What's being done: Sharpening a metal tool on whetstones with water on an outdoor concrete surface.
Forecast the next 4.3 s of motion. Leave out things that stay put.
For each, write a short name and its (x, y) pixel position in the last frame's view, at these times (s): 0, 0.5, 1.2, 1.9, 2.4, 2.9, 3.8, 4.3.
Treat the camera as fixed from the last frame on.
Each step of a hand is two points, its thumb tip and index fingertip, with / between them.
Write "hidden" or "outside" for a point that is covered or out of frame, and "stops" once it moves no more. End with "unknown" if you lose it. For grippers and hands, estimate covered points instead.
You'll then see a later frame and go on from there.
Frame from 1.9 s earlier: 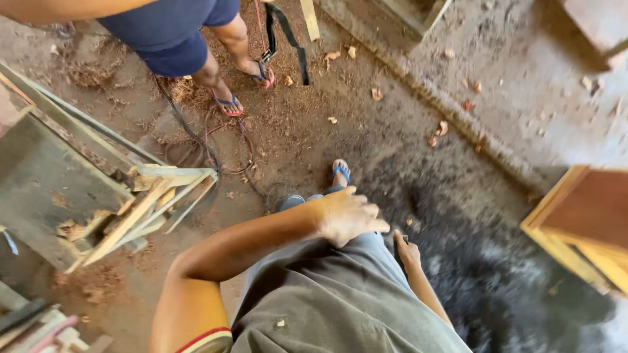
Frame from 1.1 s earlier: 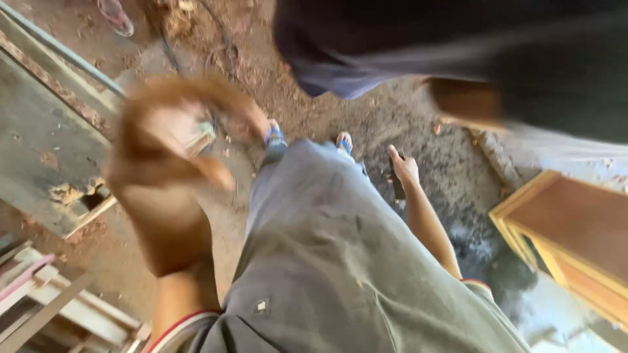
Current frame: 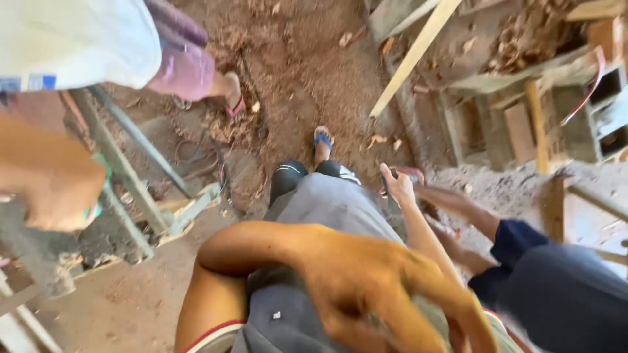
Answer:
flat steel plane blade: (389, 182) (352, 45) outside outside outside outside hidden hidden
left hand: (401, 351)/outside (347, 73)/(337, 70) outside unknown
right hand: (382, 165)/(385, 173) (344, 14)/(345, 33) outside outside outside outside unknown

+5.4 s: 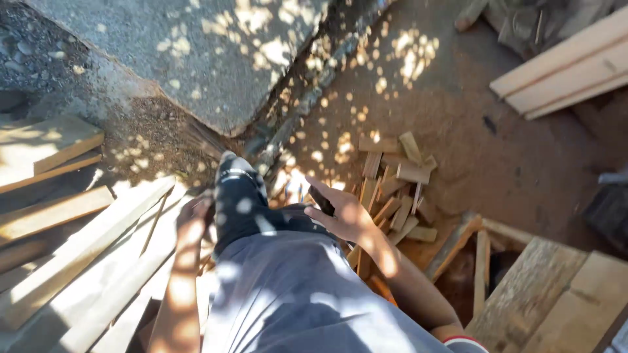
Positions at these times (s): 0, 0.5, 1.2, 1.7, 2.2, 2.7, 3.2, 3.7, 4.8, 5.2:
flat steel plane blade: (322, 201) (290, 78) hidden hidden outside outside outside outside outside outside
left hand: (205, 209)/(205, 202) (179, 141)/(181, 150) outside outside outside outside outside outside outside outside
right hand: (308, 212)/(311, 173) (284, 85)/(283, 82) outside outside outside outside outside outside outside outside

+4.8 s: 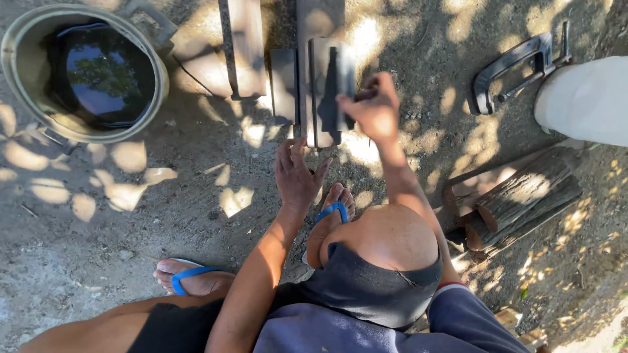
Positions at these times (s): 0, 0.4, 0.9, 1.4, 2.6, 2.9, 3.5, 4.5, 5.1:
flat steel plane blade: (345, 86) (372, 110) (380, 121) (333, 118) (329, 144) (335, 75) (322, 95) (327, 129) (316, 142)
shiny metal chip breaker plate: (343, 90) (369, 108) (364, 121) stops
left hand: (331, 159)/(302, 137) (330, 150)/(308, 130) (240, 107)/(201, 90) (89, 47)/(99, 63) (313, 161)/(289, 114) (317, 155)/(298, 118) (314, 152)/(297, 120) (236, 102)/(237, 107) (231, 96)/(240, 91)
right hand: (341, 99)/(368, 84) (358, 127)/(387, 120) (366, 137)/(384, 113) (326, 132)/(346, 97) (317, 163)/(333, 132) (325, 110)/(342, 79) (316, 117)/(332, 88) (320, 128)/(337, 99) (308, 136)/(324, 104)

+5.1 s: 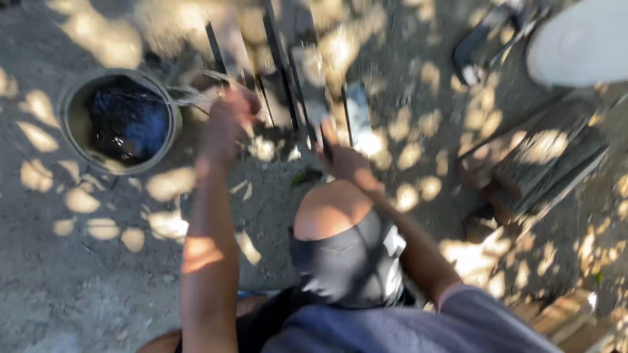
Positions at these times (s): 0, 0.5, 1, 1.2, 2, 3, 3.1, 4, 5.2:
flat steel plane blade: (322, 132) (325, 116) (314, 64) (321, 102) (331, 123) (322, 130) (320, 131) (334, 133) (326, 124)
left hand: (241, 103)/(248, 99) (323, 152)/(297, 125) (320, 147)/(300, 122) (316, 145)/(298, 119) (293, 104)/(290, 107) (288, 116)/(289, 108) (291, 123)/(288, 109) (314, 149)/(293, 117) (320, 144)/(300, 117)
right hand: (314, 129)/(322, 98) (321, 132)/(324, 103) (315, 110)/(323, 79) (320, 120)/(326, 90) (335, 122)/(323, 113) (328, 131)/(312, 126) (326, 131)/(311, 123) (329, 149)/(339, 120) (319, 134)/(331, 104)

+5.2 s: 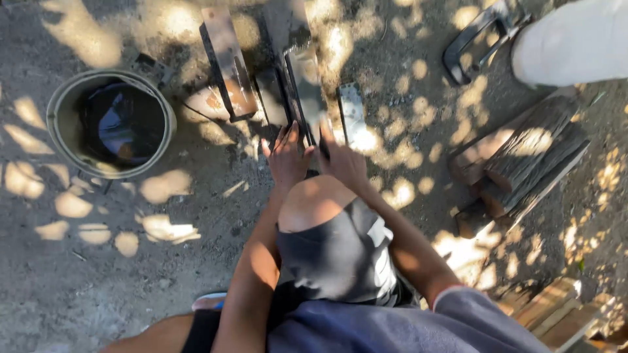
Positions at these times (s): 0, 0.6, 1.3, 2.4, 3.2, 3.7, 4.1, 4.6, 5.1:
flat steel plane blade: (319, 132) (309, 121) (309, 131) (307, 134) (314, 139) (306, 128) (300, 142) (307, 137) (308, 130)
left hand: (313, 153)/(293, 127) (106, 110)/(114, 112) (267, 112)/(266, 108) (211, 89)/(218, 106) (216, 95)/(222, 110) (249, 98)/(253, 102) (287, 104)/(289, 103) (284, 115)/(286, 106) (285, 119)/(280, 106)
right hand: (312, 143)/(322, 113) (308, 125)/(314, 97) (305, 126)/(308, 100) (304, 132)/(309, 108) (308, 144)/(313, 116) (310, 130)/(301, 124) (305, 148)/(292, 139) (311, 139)/(297, 131) (312, 131)/(298, 125)

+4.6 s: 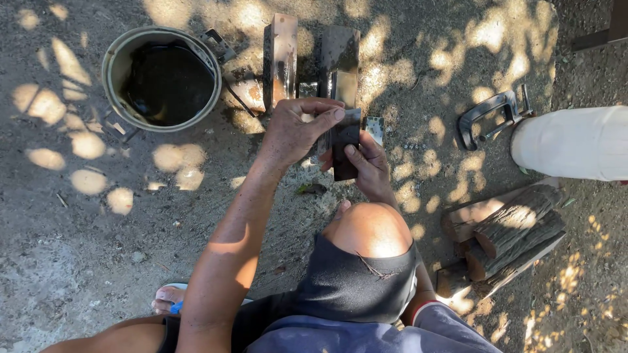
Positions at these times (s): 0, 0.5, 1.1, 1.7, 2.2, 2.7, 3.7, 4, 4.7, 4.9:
flat steel plane blade: (345, 144) (346, 139) (346, 142) (346, 142) (336, 144) (343, 147) (339, 117) (341, 139) (336, 138) (333, 124)
left hand: (339, 115)/(340, 109) (336, 120)/(334, 109) (337, 127)/(335, 116) (337, 129)/(336, 119) (334, 132)/(335, 117) (326, 151)/(311, 113) (323, 166)/(316, 133) (326, 164)/(317, 129) (325, 162)/(315, 129) (322, 164)/(311, 135)
right hand: (349, 147)/(338, 136) (350, 141)/(339, 132) (350, 143)/(339, 135) (351, 144)/(340, 135) (340, 147)/(330, 139) (339, 163)/(353, 137) (334, 135)/(348, 115) (334, 152)/(343, 138) (333, 153)/(341, 130) (330, 139)/(337, 122)

